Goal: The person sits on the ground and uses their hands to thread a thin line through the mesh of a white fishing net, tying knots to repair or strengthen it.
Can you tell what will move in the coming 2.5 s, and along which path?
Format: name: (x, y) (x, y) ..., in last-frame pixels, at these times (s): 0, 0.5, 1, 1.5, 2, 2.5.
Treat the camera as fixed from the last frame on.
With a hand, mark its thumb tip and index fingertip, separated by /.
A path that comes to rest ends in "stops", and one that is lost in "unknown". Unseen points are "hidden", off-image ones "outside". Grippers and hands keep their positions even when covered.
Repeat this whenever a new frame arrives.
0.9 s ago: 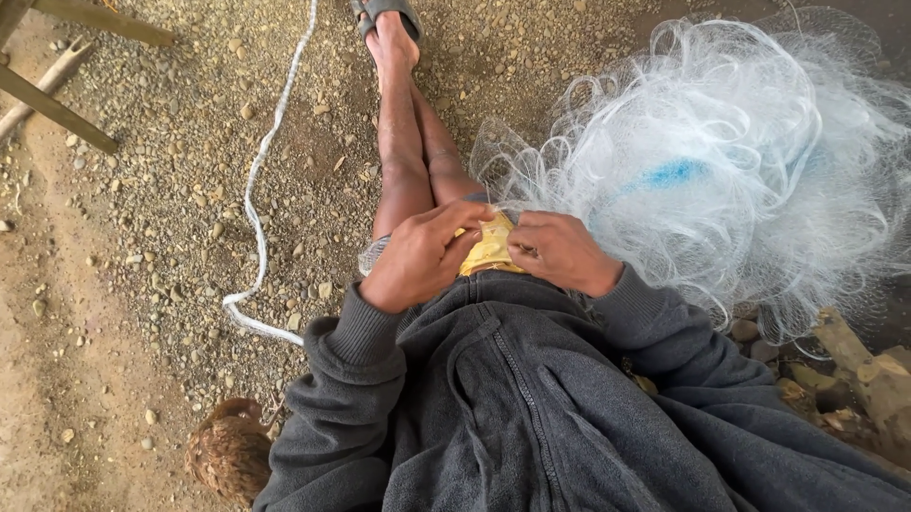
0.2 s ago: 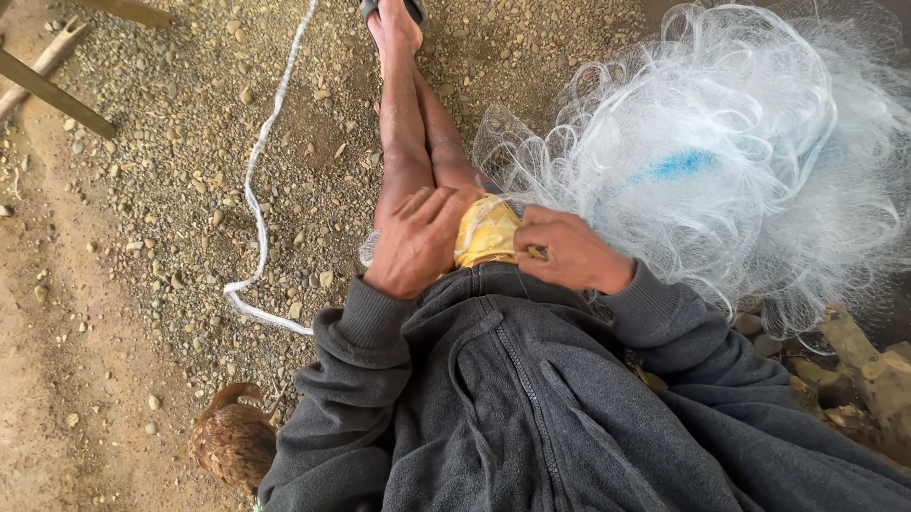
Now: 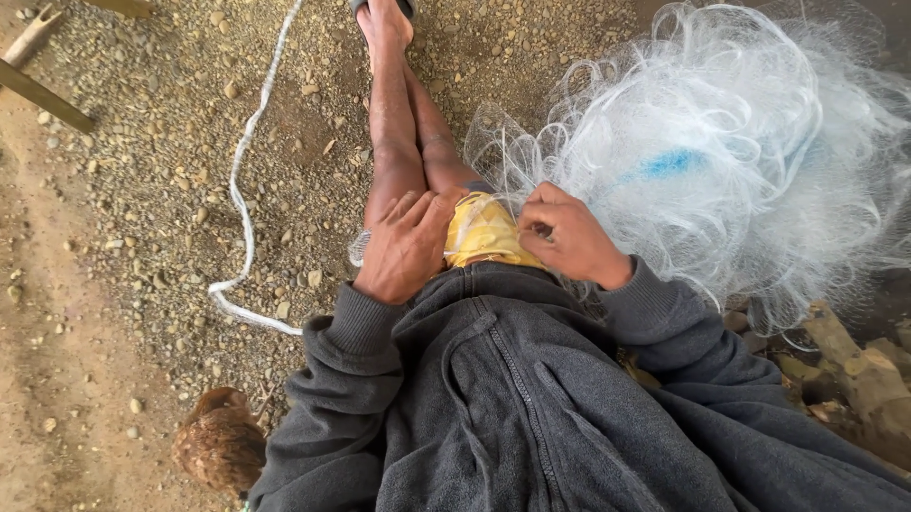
white fishing net: (697, 174) (671, 171) (673, 170) (666, 172) (668, 168) (673, 167)
left hand: (449, 213)/(460, 195) (430, 181)/(439, 157) (421, 192)/(426, 167) (441, 194)/(453, 168) (424, 190)/(433, 168) (369, 166)/(369, 148)
right hand: (516, 231)/(522, 233) (500, 229)/(508, 236) (503, 231)/(511, 241) (504, 226)/(512, 234) (509, 230)/(511, 236) (507, 213)/(506, 221)

